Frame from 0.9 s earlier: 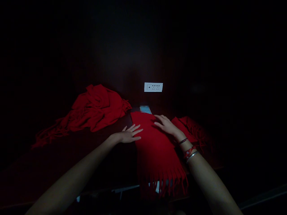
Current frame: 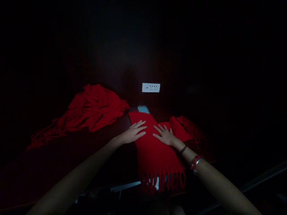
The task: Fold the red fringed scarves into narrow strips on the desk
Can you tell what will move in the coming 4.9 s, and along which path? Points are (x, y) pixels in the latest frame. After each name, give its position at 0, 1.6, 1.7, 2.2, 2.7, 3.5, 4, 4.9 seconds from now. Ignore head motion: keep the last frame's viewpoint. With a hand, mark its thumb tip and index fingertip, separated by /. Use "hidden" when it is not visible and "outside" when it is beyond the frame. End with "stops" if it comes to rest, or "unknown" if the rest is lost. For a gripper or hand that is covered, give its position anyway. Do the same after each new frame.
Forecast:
red fringed scarf: (154, 148) (150, 149) (150, 149) (146, 150) (146, 149) (147, 150) (146, 150) (141, 149)
left hand: (145, 136)/(147, 129) (134, 144)/(134, 145) (134, 143)/(134, 145) (129, 144)/(131, 146) (132, 148)/(134, 148) (134, 150)/(134, 155) (138, 143)/(137, 131) (135, 140)/(133, 129)
right hand: (154, 135)/(154, 126) (152, 147)/(150, 147) (153, 147)/(151, 146) (149, 148)/(148, 148) (152, 149)/(151, 149) (157, 152)/(155, 151) (146, 140)/(146, 130) (154, 136)/(153, 125)

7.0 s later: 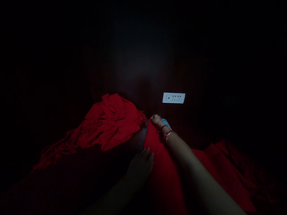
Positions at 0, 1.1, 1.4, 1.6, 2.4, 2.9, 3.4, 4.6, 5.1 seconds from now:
red fringed scarf: (164, 173) (174, 182) (177, 188) (174, 185) (171, 186) (170, 187) (175, 186) (176, 183) (175, 185)
left hand: (151, 161)/(153, 154) (148, 154)/(145, 148) (151, 151)/(149, 145) (156, 148)/(150, 138) (153, 138)/(150, 131) (153, 133)/(152, 128) (151, 160)/(151, 147) (150, 160)/(151, 147) (153, 171)/(154, 151)
right hand: (149, 118)/(151, 117) (164, 154)/(163, 142) (166, 161)/(165, 146) (160, 154)/(160, 140) (155, 149)/(157, 139) (156, 149)/(158, 139) (173, 154)/(171, 146) (188, 153)/(188, 153) (183, 151)/(180, 148)

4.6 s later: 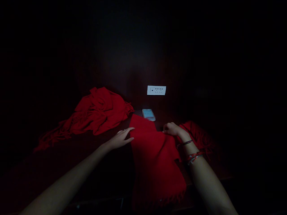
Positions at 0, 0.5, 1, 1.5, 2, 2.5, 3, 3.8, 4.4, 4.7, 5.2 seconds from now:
red fringed scarf: (153, 152) (152, 153) (149, 154) (150, 156) (148, 158) (149, 157) (147, 157) (148, 157) (147, 155) (147, 156) (145, 157)
left hand: (134, 138)/(135, 130) (135, 145)/(138, 132) (134, 150)/(137, 134) (141, 153)/(141, 138) (129, 156)/(135, 155) (132, 150)/(133, 151) (129, 148)/(131, 152) (137, 162)/(142, 144) (138, 149)/(133, 132) (132, 160)/(136, 139) (130, 149)/(135, 140)
right hand: (164, 132)/(164, 133) (160, 131)/(159, 130) (154, 144)/(151, 134) (165, 149)/(161, 138) (160, 159)/(154, 146) (160, 163)/(153, 146) (164, 159)/(154, 156) (166, 156)/(153, 153) (149, 145)/(153, 132) (151, 154)/(150, 138) (144, 161)/(143, 144)

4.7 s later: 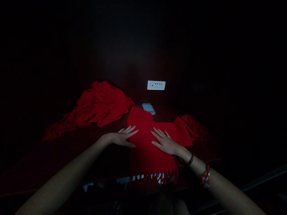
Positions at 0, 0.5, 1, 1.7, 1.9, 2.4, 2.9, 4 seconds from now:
left hand: (135, 147)/(138, 130) (133, 138)/(137, 130) (131, 137)/(135, 139) (136, 134)/(139, 129) (138, 144)/(137, 128) (138, 145)/(135, 127) (143, 137)/(139, 124) (140, 135)/(132, 123)
right hand: (153, 142)/(151, 129) (147, 148)/(145, 134) (157, 149)/(149, 140) (152, 140)/(150, 128) (150, 141)/(149, 130) (148, 135)/(148, 127) (149, 134)/(147, 125) (151, 127)/(155, 120)

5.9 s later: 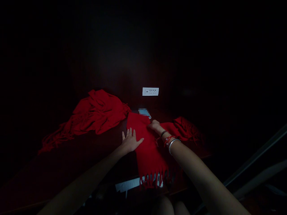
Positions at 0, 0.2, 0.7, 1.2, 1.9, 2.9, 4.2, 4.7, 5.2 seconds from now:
red fringed scarf: (148, 146) (151, 145) (151, 147) (140, 150) hidden (139, 149) (136, 151) (138, 150) (138, 149)
right hand: (148, 126)/(150, 125) (148, 125)/(150, 124) (153, 127)/(156, 126) (153, 134)/(152, 130) unknown

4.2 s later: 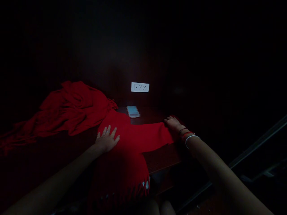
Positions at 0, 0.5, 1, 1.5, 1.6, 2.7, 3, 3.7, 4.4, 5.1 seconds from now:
red fringed scarf: (121, 153) (122, 152) (122, 151) (128, 148) (128, 148) (126, 148) (128, 148) (133, 148) (132, 145) (133, 144)
right hand: (166, 124)/(164, 123) (133, 134)/(131, 127) (131, 138)/(130, 129) (143, 127)/(144, 123) (144, 127)/(145, 124) (153, 122)/(154, 121) (130, 130)/(128, 122) (133, 142)/(127, 137) (133, 135)/(128, 133) (117, 116)/(116, 117)

